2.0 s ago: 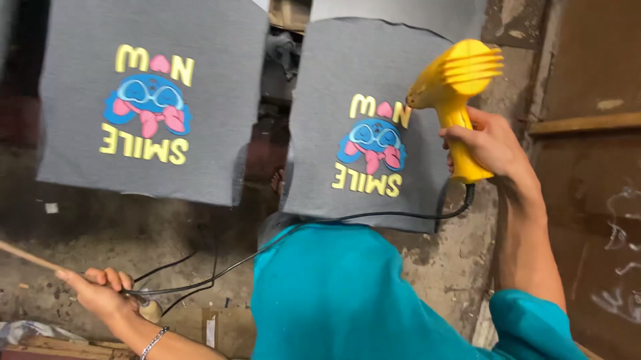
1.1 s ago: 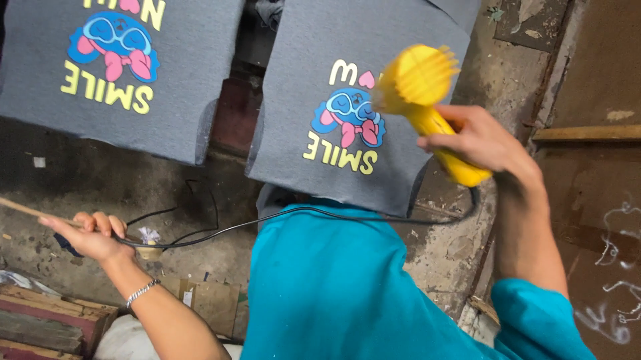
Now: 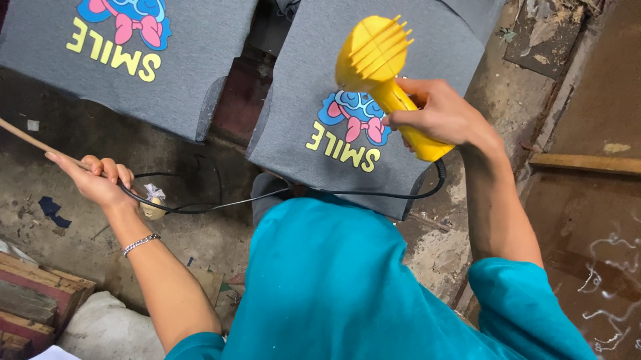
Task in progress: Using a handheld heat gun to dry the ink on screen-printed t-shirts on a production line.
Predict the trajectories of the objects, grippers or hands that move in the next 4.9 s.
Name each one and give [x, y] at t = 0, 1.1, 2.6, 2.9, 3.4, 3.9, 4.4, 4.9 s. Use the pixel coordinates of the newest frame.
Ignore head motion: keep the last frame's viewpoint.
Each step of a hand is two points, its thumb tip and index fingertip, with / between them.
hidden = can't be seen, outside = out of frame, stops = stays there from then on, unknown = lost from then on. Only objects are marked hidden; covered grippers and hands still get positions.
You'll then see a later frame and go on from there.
yellow heat gun: [384, 78] [438, 113] [353, 124] [365, 102] [370, 131] [377, 122] [412, 143] [419, 139]
long thin wooden stick: [30, 139] [38, 146] [37, 142] [34, 173] [37, 155] [48, 157] [61, 167] [83, 166]
left hand: [51, 160]/[98, 181] [54, 165]/[100, 183] [57, 160]/[100, 171] [53, 188]/[95, 203] [53, 170]/[92, 191] [65, 171]/[103, 188] [56, 174]/[94, 191] [72, 169]/[107, 182]
right hand: [389, 121]/[388, 115] [434, 156]/[430, 144] [360, 162]/[350, 149] [369, 143]/[373, 138] [376, 171]/[374, 160] [375, 165]/[376, 151] [413, 186]/[415, 181] [416, 180]/[414, 171]

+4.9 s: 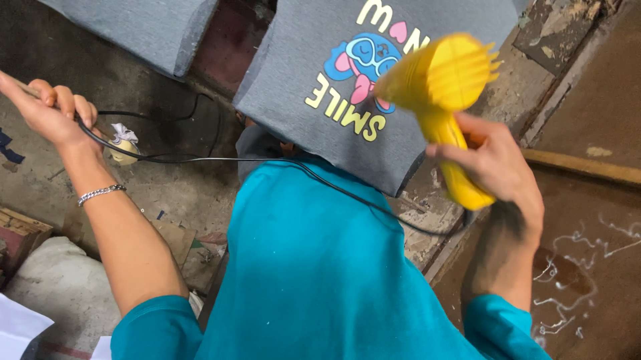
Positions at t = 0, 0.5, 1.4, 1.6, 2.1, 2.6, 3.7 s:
yellow heat gun: [441, 105] [474, 107] [442, 160] [445, 173] [416, 159] [402, 160] [351, 127]
long thin wooden stick: [20, 86] [28, 88] [28, 90] hidden hidden hidden outside
left hand: [3, 87]/[55, 112] [18, 84]/[51, 105] [14, 88]/[55, 108] [10, 98]/[43, 112] [9, 116]/[24, 134] outside/[7, 155] outside/[3, 155]
right hand: [429, 153]/[427, 143] [455, 151]/[453, 141] [434, 204]/[433, 194] [434, 214]/[439, 209] [401, 206]/[405, 195] [392, 205]/[394, 198] [355, 175]/[361, 166]

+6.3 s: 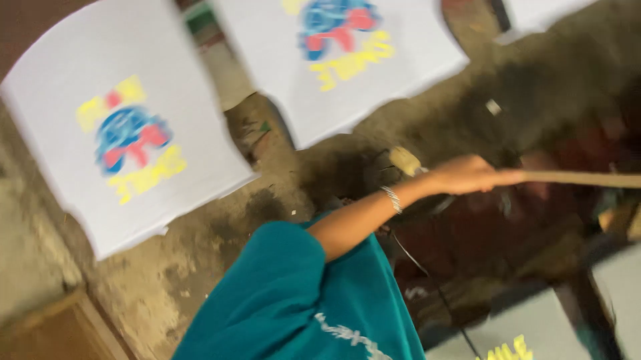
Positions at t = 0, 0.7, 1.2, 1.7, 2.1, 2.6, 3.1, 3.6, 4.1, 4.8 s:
long thin wooden stick: [576, 178] [627, 117] outside outside outside outside outside hidden hidden hidden
left hand: [522, 173]/[481, 191] [584, 122]/[540, 134] outside/[633, 140] outside outside outside outside unknown
right hand: [515, 341]/[513, 337] outside outside outside outside outside outside outside outside outside

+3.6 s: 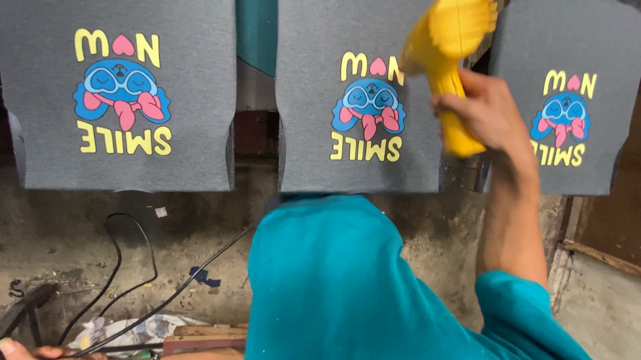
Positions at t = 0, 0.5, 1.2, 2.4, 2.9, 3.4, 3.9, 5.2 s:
yellow heat gun: [448, 62] [452, 71] [467, 78] [431, 100] [420, 94] [433, 109] [442, 117] [472, 139]
long thin wooden stick: hidden hidden hidden [206, 228] [178, 251] [200, 222] [211, 232] [209, 222]
right hand: [433, 101]/[437, 100] [447, 109]/[449, 110] [476, 118]/[470, 110] [441, 133]/[432, 121] [435, 130]/[418, 113] [451, 145]/[434, 127] [452, 149]/[444, 135] [491, 168]/[472, 142]

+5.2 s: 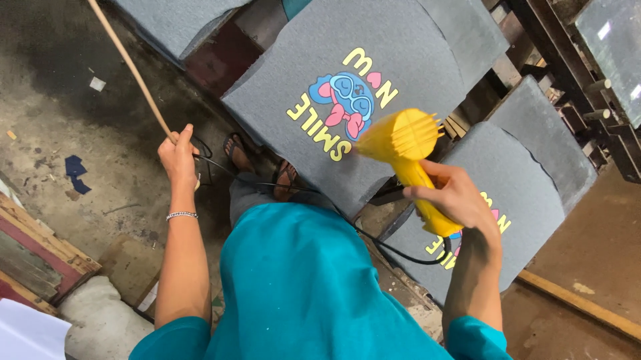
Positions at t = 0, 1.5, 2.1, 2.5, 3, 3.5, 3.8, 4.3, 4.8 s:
yellow heat gun: [406, 158] [351, 84] [330, 104] [313, 123] [314, 93] [329, 132] [334, 129] [338, 152] [363, 157]
long thin wooden stick: [132, 68] [96, 69] [49, 14] outside outside outside outside outside outside
left hand: [190, 128]/[189, 148] [171, 140]/[169, 158] [134, 118]/[128, 133] [126, 117]/[117, 131] [115, 113]/[105, 126] [114, 110]/[108, 122] [114, 114]/[110, 124] [109, 103]/[104, 114] [87, 79]/[74, 98]
right hand: [404, 188]/[404, 166] [348, 124]/[346, 112] [320, 141]/[324, 132] [299, 159]/[311, 142] [289, 125]/[303, 119] [309, 160]/[320, 150] [312, 153]/[329, 138] [316, 178]/[335, 164] [338, 175]/[357, 163]

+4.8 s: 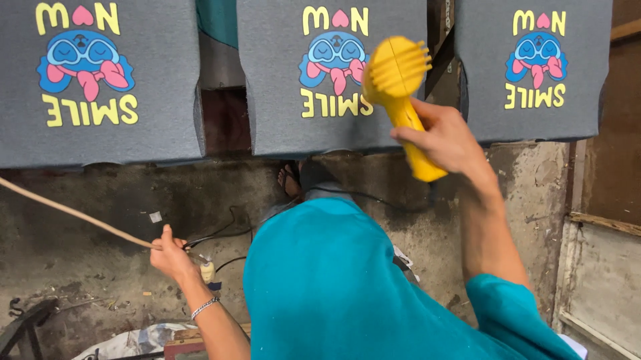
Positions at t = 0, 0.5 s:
yellow heat gun: [399, 98] [419, 104]
left hand: [165, 226]/[172, 245] [129, 219]/[129, 231]
right hand: [394, 131]/[396, 106] [418, 136]/[415, 125]

